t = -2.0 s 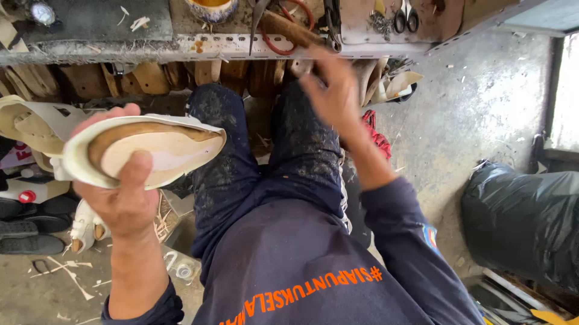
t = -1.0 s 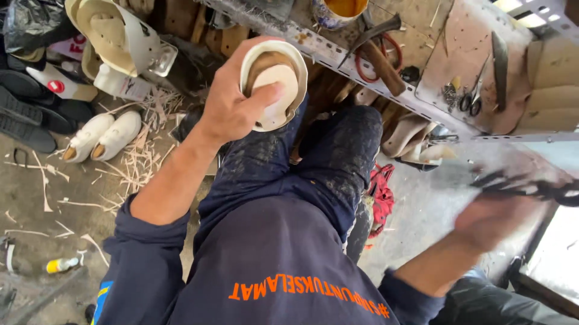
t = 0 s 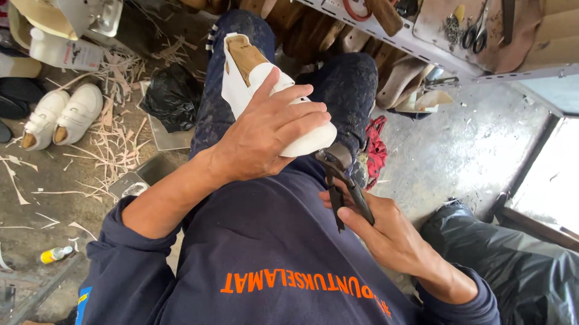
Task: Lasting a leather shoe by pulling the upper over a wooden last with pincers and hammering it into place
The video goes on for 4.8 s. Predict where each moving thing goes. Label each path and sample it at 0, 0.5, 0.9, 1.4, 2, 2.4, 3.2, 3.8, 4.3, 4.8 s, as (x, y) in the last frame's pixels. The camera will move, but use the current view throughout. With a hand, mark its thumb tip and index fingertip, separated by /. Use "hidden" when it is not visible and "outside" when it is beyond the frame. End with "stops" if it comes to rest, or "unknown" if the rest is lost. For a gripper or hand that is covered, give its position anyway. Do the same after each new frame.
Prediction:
white leather shoe on wooden last: (271, 97) (270, 99) (255, 79) (265, 78) (263, 78) (263, 79) (250, 37) (253, 35) (246, 59) (236, 64)
dark metal pincers: (342, 185) (344, 187) (299, 147) (317, 152) (308, 143) (310, 148) (295, 102) (289, 93) (297, 123) (282, 139)
left hand: (297, 140)/(324, 117) (308, 146)/(317, 109) (271, 112)/(279, 66) (278, 109)/(287, 67) (285, 115)/(278, 53) (283, 115)/(284, 64) (254, 67)/outside (255, 62)/outside (262, 97)/(265, 28) (249, 80)/(258, 34)
right hand: (342, 209)/(330, 180) (346, 213)/(338, 223) (302, 174)/(295, 163) (323, 182)/(318, 196) (304, 151)/(298, 133) (307, 158)/(299, 140) (306, 135)/(293, 134) (296, 114)/(285, 101) (303, 142)/(291, 131) (296, 158)/(287, 152)

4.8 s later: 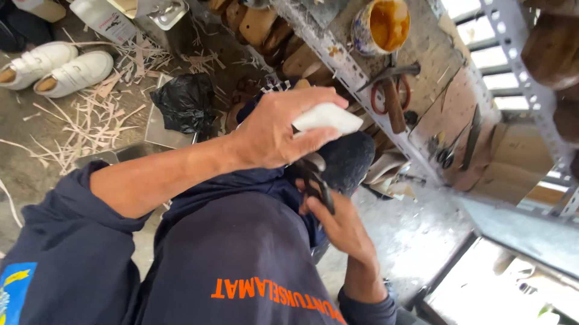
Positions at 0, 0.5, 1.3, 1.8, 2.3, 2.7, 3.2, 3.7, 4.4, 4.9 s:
white leather shoe on wooden last: (320, 117) (302, 157) (345, 96) (343, 93) (345, 131) (322, 150) (321, 159) (318, 151) (323, 145) (323, 153)
dark metal pincers: (314, 181) (352, 200) (364, 149) (356, 117) (333, 218) (337, 213) (329, 222) (336, 210) (335, 201) (332, 213)
left hand: (330, 133)/(342, 104) (313, 225)/(327, 188) (345, 93)/(379, 55) (351, 91)/(378, 57) (334, 155)/(366, 126) (326, 178)/(355, 147) (338, 172)/(355, 164) (319, 183)/(351, 155) (325, 171)/(358, 148) (340, 166)/(356, 163)
right hand: (312, 199)/(301, 191) (344, 204)/(337, 190) (350, 166)/(386, 143) (347, 140)/(372, 115) (335, 213)/(329, 201) (331, 220)/(335, 205) (324, 233)/(336, 217) (331, 226)/(333, 216) (329, 217)/(340, 197) (328, 229)/(334, 212)

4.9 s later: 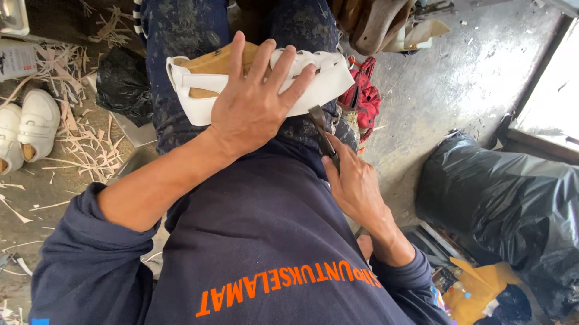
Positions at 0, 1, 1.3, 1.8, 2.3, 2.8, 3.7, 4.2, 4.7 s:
white leather shoe on wooden last: (260, 83) (269, 45) (269, 48) (269, 50) (265, 54) (263, 55) (272, 60) (244, 55) (242, 83)
dark metal pincers: (324, 137) (322, 89) (319, 81) (317, 86) (311, 104) (311, 105) (333, 96) (291, 115) (276, 149)
left hand: (292, 85)/(310, 67) (303, 70)/(309, 22) (292, 61)/(310, 18) (293, 63)/(312, 18) (285, 89)/(306, 30) (309, 67)/(305, 30) (306, 74)/(310, 31) (208, 101)/(186, 61) (218, 126)/(207, 104)
right hand: (326, 159)/(327, 134) (325, 118)/(329, 99) (317, 101)/(316, 92) (315, 101)/(316, 89) (313, 121)/(315, 107) (311, 121)/(315, 108) (328, 117)/(343, 85) (290, 139)/(281, 124) (274, 169)/(270, 149)

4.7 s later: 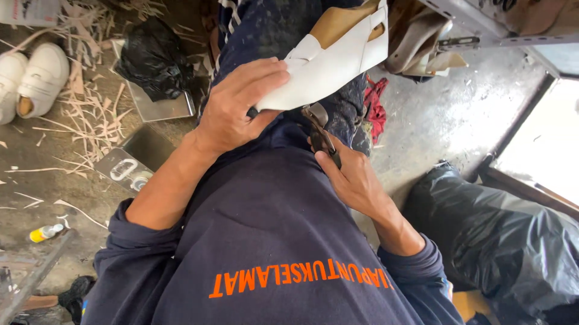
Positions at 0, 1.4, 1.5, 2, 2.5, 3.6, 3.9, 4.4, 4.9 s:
white leather shoe on wooden last: (321, 61) (325, 40) (327, 44) (331, 53) (327, 27) (333, 19) (332, 11) (335, 16) (336, 22)
dark metal pincers: (322, 135) (322, 119) (321, 119) (327, 129) (322, 92) (320, 75) (319, 72) (316, 73) (311, 94)
left hand: (283, 100)/(285, 75) (293, 81)/(287, 41) (294, 83)/(292, 49) (292, 91)/(296, 67) (294, 59)/(288, 21) (296, 37)/(290, 6) (296, 31)/outside (297, 35)/outside (275, 87)/(287, 22)
right hand: (319, 153)/(313, 136) (322, 137)/(317, 114) (323, 140)/(324, 115) (325, 149)/(322, 149) (321, 116)/(319, 97) (320, 96)/(319, 83) (316, 87)/(316, 71) (312, 84)/(314, 68) (311, 105)/(310, 95)

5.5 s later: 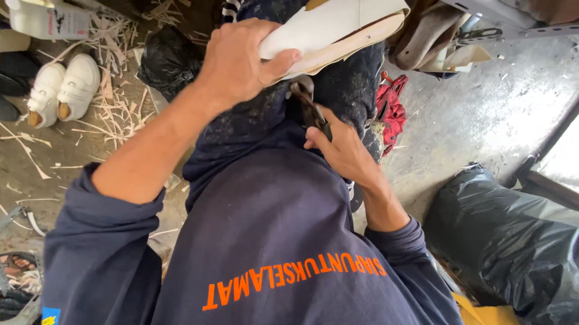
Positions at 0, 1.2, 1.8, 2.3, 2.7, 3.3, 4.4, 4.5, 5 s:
white leather shoe on wooden last: (326, 36) (296, 36) (304, 70) (292, 54) (256, 54) (244, 44) (277, 68) (296, 62) (348, 44)
dark metal pincers: (310, 108) (402, 147) (370, 109) (378, 103) (372, 106) (376, 106) (372, 104) (366, 115) (385, 128)
left hand: (297, 52)/(283, 37) (270, 77)/(288, 35) (287, 111)/(308, 60) (235, 76)/(303, 39) (198, 25)/outside (176, 19)/outside (249, 53)/(283, 5) (297, 68)/outside (366, 62)/outside
right hand: (310, 130)/(310, 106) (334, 150)/(369, 146) (350, 106)/(359, 100) (356, 103)/(360, 95) (358, 103)/(357, 93) (362, 103)/(359, 94) (360, 102)/(356, 91) (359, 106)/(354, 94) (374, 153)/(366, 123)

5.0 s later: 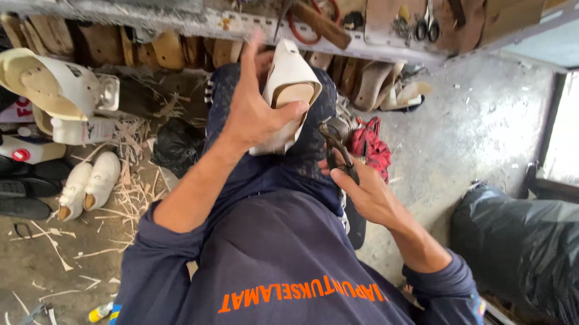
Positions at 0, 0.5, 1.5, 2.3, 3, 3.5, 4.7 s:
white leather shoe on wooden last: (288, 97) (310, 126) (241, 83) (237, 105) (269, 117) (270, 117) (255, 111)
dark metal pincers: (338, 152) (348, 188) (347, 172) (334, 146) (338, 126) (316, 61) (278, 176)
left hand: (304, 106)/(257, 33) (321, 150)/(305, 95) (249, 97)/(221, 24) (186, 89)/(237, 66) (246, 162)/(270, 164) (283, 79)/(264, 66) (252, 133)/(244, 106)
right hand: (334, 172)/(325, 152) (347, 204)/(333, 192) (340, 183)/(328, 173) (332, 146)/(320, 144) (313, 147)/(322, 128) (290, 85)/(299, 74) (278, 188)/(263, 183)

